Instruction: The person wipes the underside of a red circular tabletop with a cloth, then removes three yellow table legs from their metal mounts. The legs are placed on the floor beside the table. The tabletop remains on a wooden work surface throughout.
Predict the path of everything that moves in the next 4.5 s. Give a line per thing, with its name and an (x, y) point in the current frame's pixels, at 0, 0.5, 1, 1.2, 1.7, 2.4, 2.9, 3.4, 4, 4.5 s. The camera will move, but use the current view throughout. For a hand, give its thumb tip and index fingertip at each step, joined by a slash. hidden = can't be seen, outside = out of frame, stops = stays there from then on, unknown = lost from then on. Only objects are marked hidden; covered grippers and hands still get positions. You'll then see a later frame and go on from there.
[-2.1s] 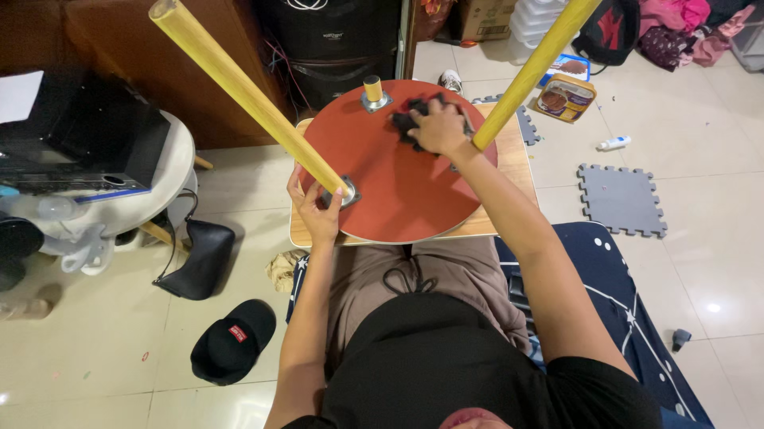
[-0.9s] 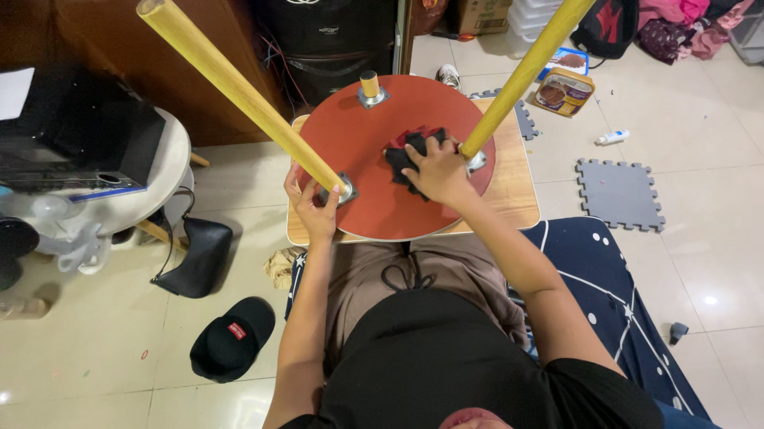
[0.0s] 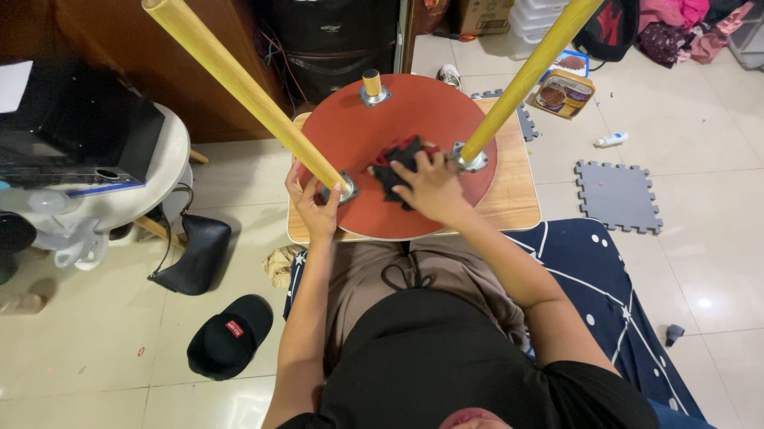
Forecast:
black and red cleaning cloth: (409, 172) (407, 169) (380, 151) (396, 131) (408, 97) (414, 88) (447, 94) (455, 104) (377, 133) (356, 134)
right hand: (398, 192)/(397, 166) (395, 190)/(386, 164) (367, 171)/(352, 151) (381, 149)/(373, 129) (395, 111)/(385, 95) (397, 97)/(397, 79) (423, 90)/(447, 77) (433, 107)/(462, 90) (353, 131)/(375, 130) (339, 153)/(333, 128)

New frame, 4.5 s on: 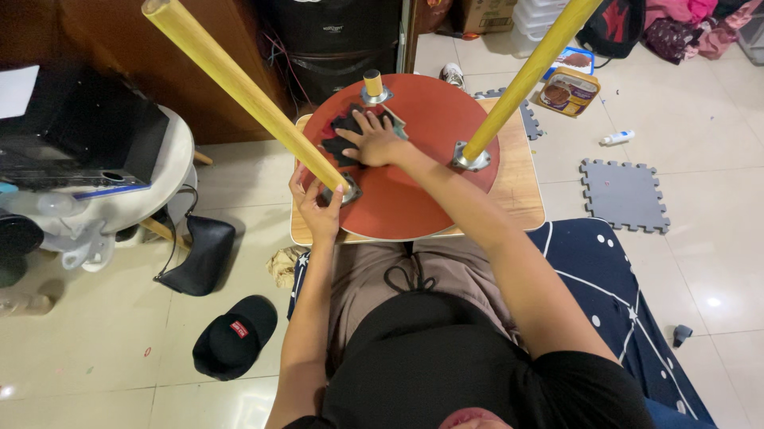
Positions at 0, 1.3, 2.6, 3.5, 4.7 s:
black and red cleaning cloth: (361, 135) (394, 118) (343, 118) (370, 132) (391, 160)
right hand: (343, 154)/(337, 129) (369, 131)/(372, 108) (326, 135)/(323, 112) (355, 152)/(347, 127) (372, 183)/(368, 152)

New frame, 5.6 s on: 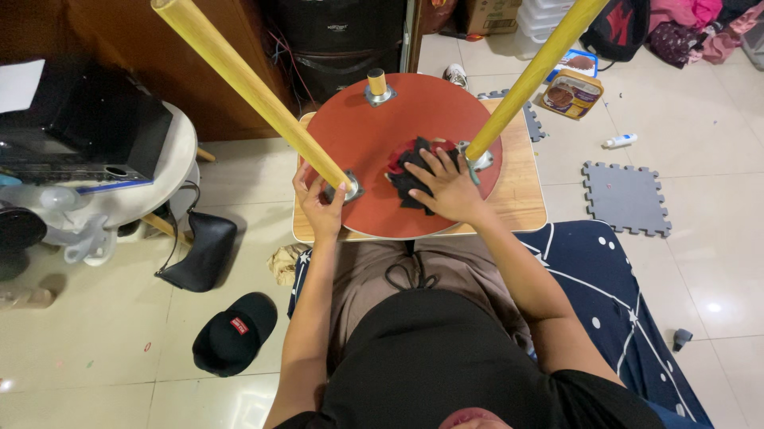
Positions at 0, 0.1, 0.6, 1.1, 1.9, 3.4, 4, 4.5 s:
black and red cleaning cloth: (427, 174) (431, 173) (406, 179) (387, 187) (439, 182) (450, 101) (422, 103) (381, 122)
right hand: (413, 194)/(408, 165) (417, 194)/(413, 164) (387, 205)/(385, 171) (367, 215)/(356, 186) (429, 210)/(414, 184) (423, 99)/(446, 82) (396, 110)/(400, 89) (355, 138)/(358, 113)

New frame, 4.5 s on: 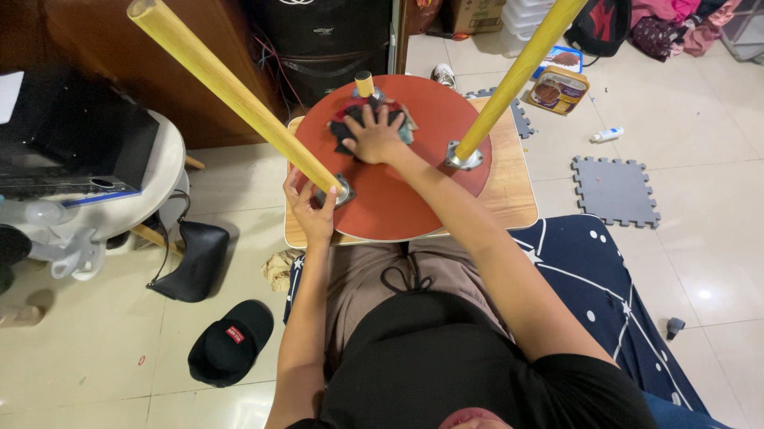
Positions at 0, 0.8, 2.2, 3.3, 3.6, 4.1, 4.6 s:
black and red cleaning cloth: (370, 125) (313, 154) (390, 121) (416, 89) (431, 93) (449, 111) (404, 134)
right hand: (345, 142)/(346, 117) (312, 184)/(299, 169) (394, 138)/(371, 125) (399, 103)/(395, 84) (407, 97)/(418, 78) (420, 111)/(441, 103) (380, 137)/(402, 136)

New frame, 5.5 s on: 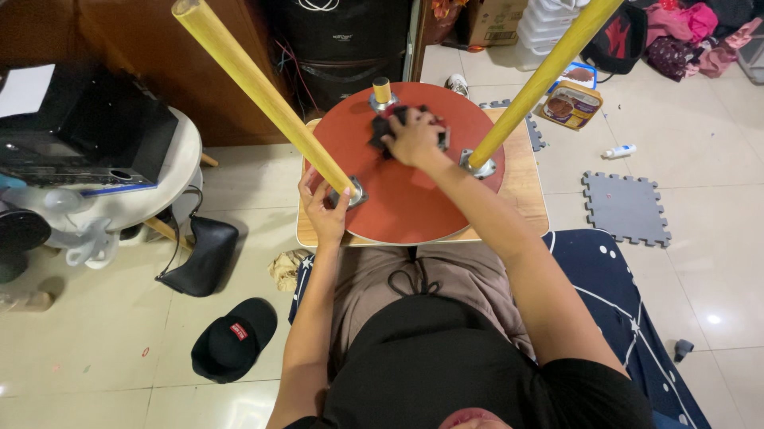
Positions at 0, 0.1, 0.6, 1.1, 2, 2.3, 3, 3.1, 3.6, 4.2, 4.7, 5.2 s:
black and red cleaning cloth: (406, 130) (421, 128) (423, 141) (394, 183) (391, 204) (405, 201) (439, 188) (434, 189) (388, 189) (424, 128) (461, 120) (459, 123)
right hand: (383, 139)/(394, 118) (398, 133)/(409, 112) (403, 153)/(403, 128) (377, 203)/(369, 176) (370, 231)/(364, 196) (386, 227)/(380, 192) (420, 209)/(419, 174) (414, 210)/(414, 174) (372, 212)/(364, 180) (400, 138)/(407, 113) (439, 115)/(468, 104) (437, 120)/(465, 108)

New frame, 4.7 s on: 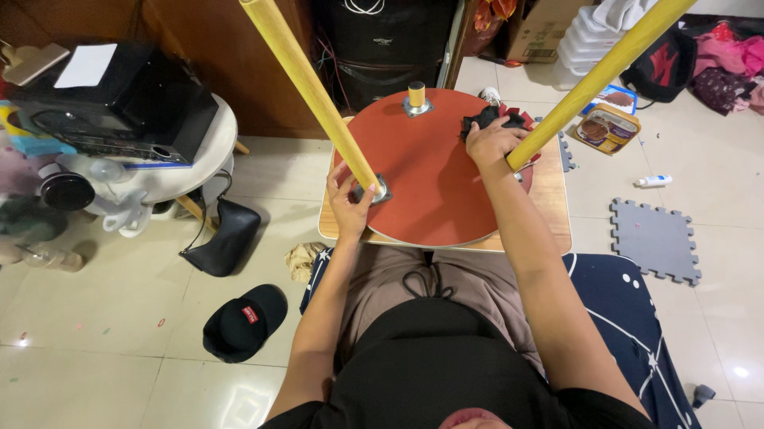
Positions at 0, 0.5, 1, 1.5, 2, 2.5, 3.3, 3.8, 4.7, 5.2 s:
black and red cleaning cloth: (498, 132) (496, 135) (476, 109) (454, 114) (405, 137) (385, 120) (357, 144) (355, 159) (383, 125) (392, 152)
right hand: (476, 124)/(507, 117) (474, 129)/(503, 121) (450, 109)/(467, 92) (429, 121)/(435, 101) (380, 146)/(384, 124) (369, 133)/(368, 110) (353, 179)/(334, 157) (353, 181)/(332, 163) (365, 139)/(367, 115) (375, 173)/(365, 150)

